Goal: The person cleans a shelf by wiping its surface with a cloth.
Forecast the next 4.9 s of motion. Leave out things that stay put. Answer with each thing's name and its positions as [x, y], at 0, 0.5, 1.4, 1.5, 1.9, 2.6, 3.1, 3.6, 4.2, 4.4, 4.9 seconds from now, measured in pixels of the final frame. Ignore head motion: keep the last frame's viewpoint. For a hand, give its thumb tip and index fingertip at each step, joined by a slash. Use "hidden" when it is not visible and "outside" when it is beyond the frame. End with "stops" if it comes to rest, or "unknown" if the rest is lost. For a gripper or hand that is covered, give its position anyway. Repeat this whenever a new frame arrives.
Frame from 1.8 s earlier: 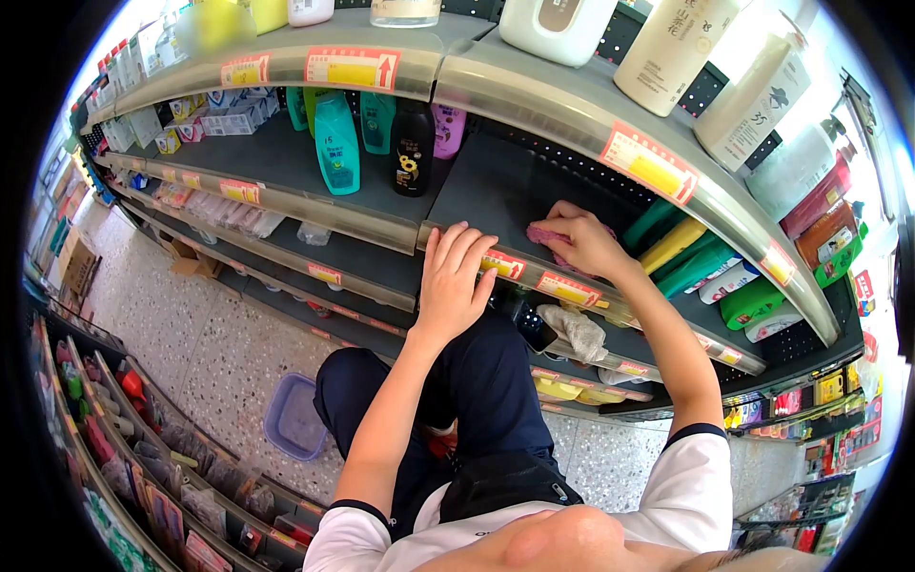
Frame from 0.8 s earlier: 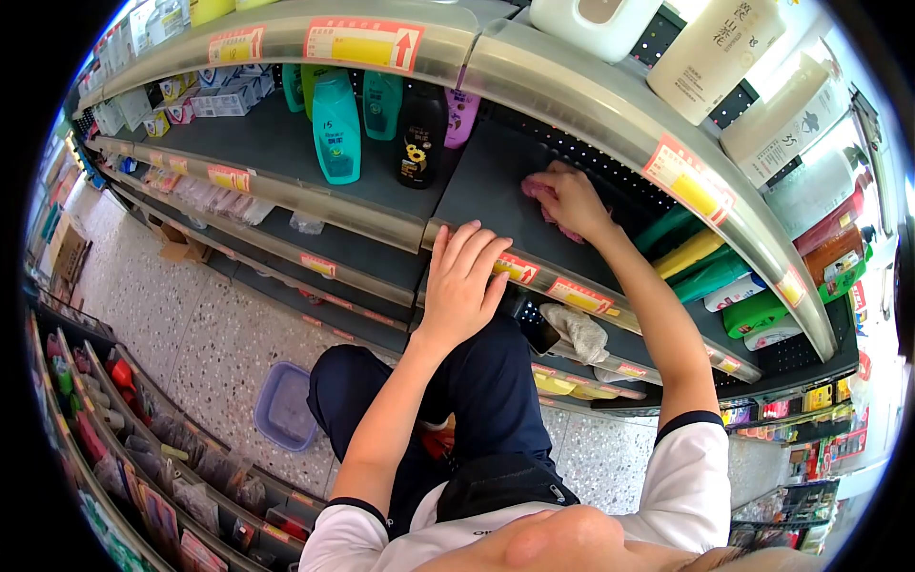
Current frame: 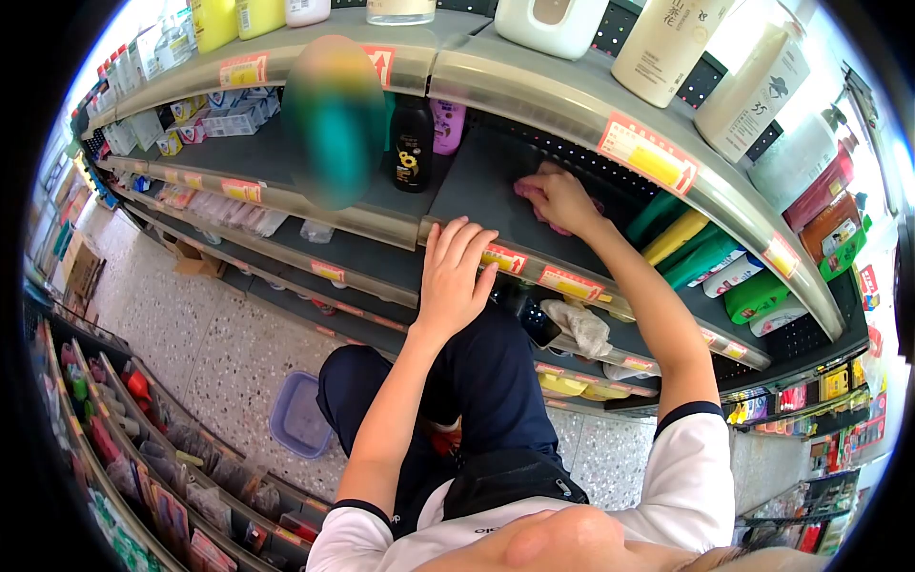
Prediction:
pink cleaning cloth: [543, 199] [549, 214] [539, 183] [535, 178] [534, 178] [574, 200] [563, 192] [551, 183] [542, 177] [549, 183] [558, 194]
right hand: [527, 195]/[519, 188] [544, 210]/[535, 201] [524, 174]/[517, 172] [521, 168]/[514, 168] [520, 165]/[513, 159] [549, 199]/[546, 195] [534, 179]/[534, 176] [532, 158]/[533, 152] [526, 155]/[522, 152] [537, 168]/[529, 170] [546, 185]/[541, 184]

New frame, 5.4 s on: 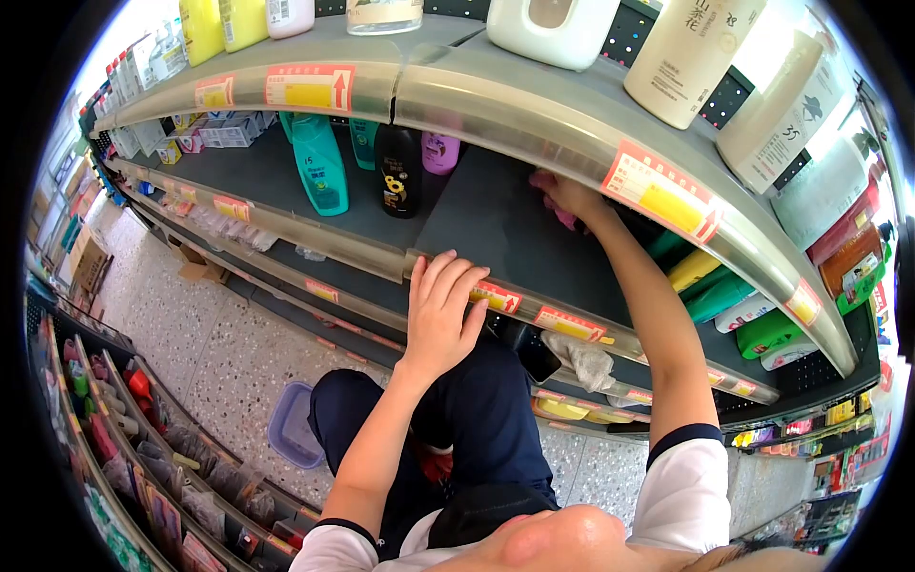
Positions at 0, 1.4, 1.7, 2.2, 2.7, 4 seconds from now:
pink cleaning cloth: [553, 199] [537, 206] [535, 228] [530, 268] [532, 285] [619, 267]
right hand: [539, 172]/[543, 157] [521, 194]/[514, 192] [519, 221]/[508, 214] [514, 271]/[495, 257] [522, 288]/[497, 281] [615, 244]/[609, 228]

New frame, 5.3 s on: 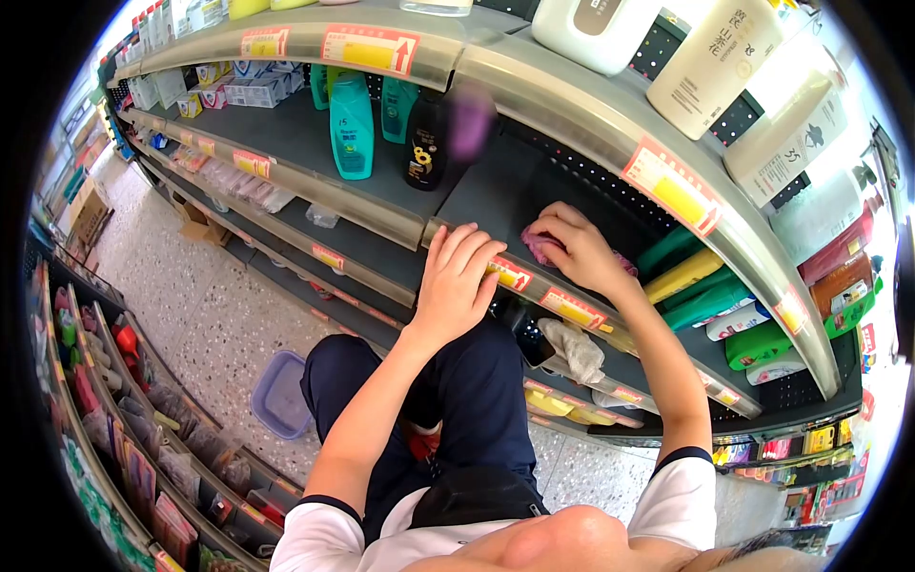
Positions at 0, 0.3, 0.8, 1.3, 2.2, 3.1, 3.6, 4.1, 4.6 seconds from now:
pink cleaning cloth: [549, 246] [539, 245] [534, 248] [518, 240] [502, 230] [520, 241] [502, 221] [505, 224] [534, 250]
right hand: [543, 246]/[536, 231] [533, 260]/[521, 242] [533, 262]/[517, 250] [513, 253]/[500, 241] [502, 244]/[487, 230] [520, 251]/[507, 239] [498, 218]/[488, 207] [503, 225]/[493, 213] [535, 259]/[524, 246]

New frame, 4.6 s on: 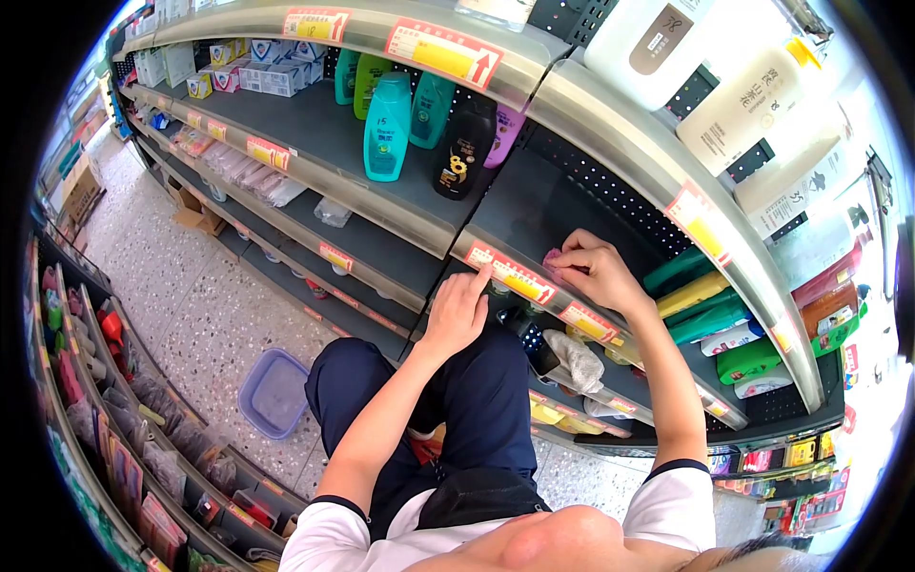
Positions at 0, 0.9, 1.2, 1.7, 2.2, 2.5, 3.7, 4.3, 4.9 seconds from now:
pink cleaning cloth: [560, 266] [544, 231] [540, 224] [545, 232] [562, 253] [556, 240] [553, 220] [562, 228] [560, 210]
right hand: [560, 274]/[551, 262] [536, 221]/[530, 211] [532, 211]/[526, 202] [541, 230]/[535, 218] [560, 253]/[554, 241] [555, 236]/[549, 226] [550, 213]/[545, 206] [558, 221]/[553, 214] [545, 189]/[542, 182]

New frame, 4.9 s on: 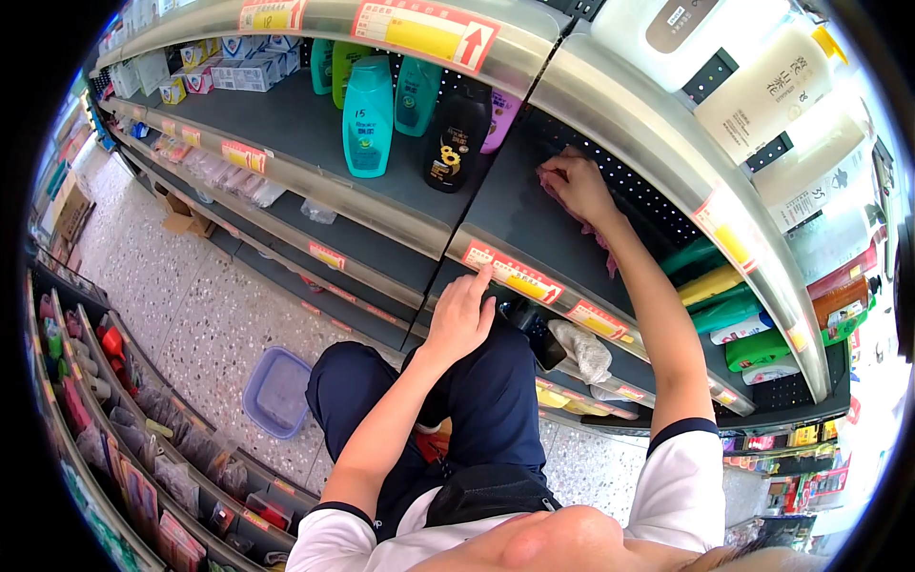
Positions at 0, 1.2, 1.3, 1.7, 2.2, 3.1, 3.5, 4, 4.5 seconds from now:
pink cleaning cloth: [563, 197] [590, 230] [591, 229] [590, 220] [577, 195] [584, 205] [589, 210] [572, 177] [556, 155]
right hand: [546, 175]/[542, 168] [574, 207]/[569, 199] [574, 206]/[569, 198] [565, 187]/[562, 181] [550, 161]/[548, 153] [565, 182]/[562, 174] [571, 186]/[568, 179] [558, 153]/[557, 150] [556, 138]/[553, 136]

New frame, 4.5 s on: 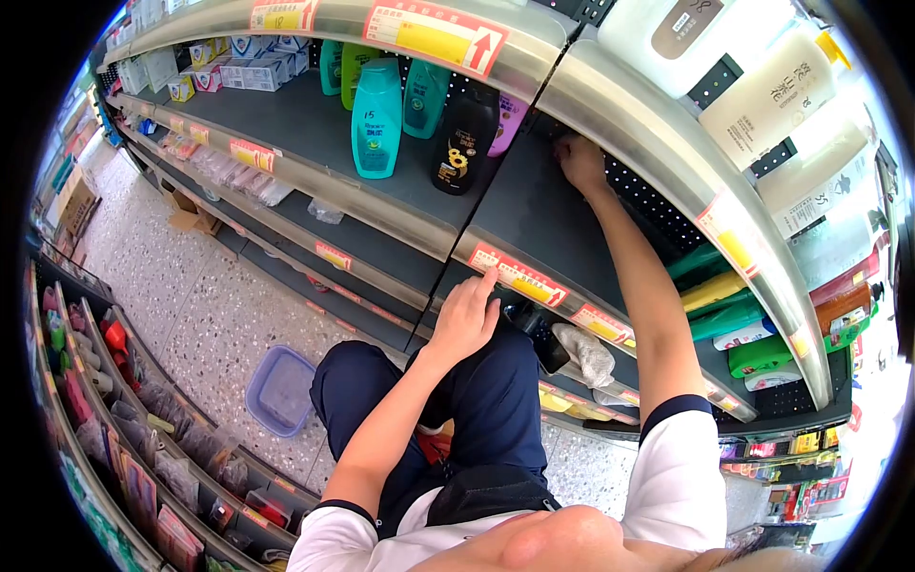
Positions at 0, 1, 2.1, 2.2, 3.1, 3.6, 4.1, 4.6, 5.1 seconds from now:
pink cleaning cloth: [562, 159] [558, 187] [535, 254] [535, 254] [629, 243] [610, 233] [630, 243] [578, 252] [565, 250]
right hand: [562, 142]/[560, 140] [551, 177]/[547, 170] [534, 264]/[520, 254] [537, 265]/[522, 256] [634, 203]/[626, 193] [628, 243]/[636, 249] [661, 214]/[666, 211] [575, 216]/[588, 206] [555, 267]/[544, 240]

